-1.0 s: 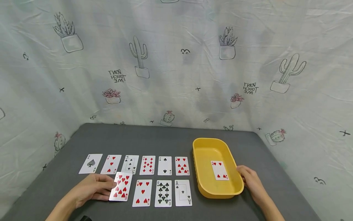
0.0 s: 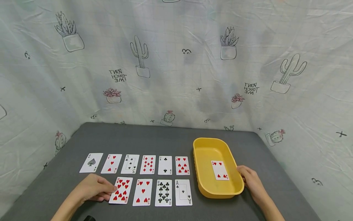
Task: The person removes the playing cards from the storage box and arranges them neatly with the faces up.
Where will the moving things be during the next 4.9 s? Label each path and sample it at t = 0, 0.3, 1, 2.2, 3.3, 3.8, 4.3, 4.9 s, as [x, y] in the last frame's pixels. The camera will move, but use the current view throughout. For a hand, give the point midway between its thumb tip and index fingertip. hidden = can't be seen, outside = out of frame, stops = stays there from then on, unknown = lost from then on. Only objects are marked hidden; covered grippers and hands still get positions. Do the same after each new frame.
four of hearts playing card: [220, 170] [220, 170] [220, 170] [220, 171] [226, 169] [223, 183] [221, 182] [222, 179]
left hand: [112, 192] [111, 193] [111, 190] [214, 162] [216, 154] [223, 170] [222, 170] [220, 169]

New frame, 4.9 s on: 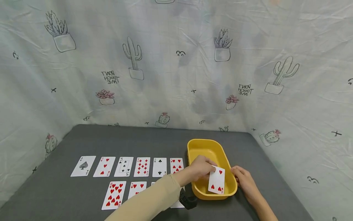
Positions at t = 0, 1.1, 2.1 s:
four of hearts playing card: [217, 180] [112, 180] [90, 196]
left hand: [215, 170] [108, 169] [87, 185]

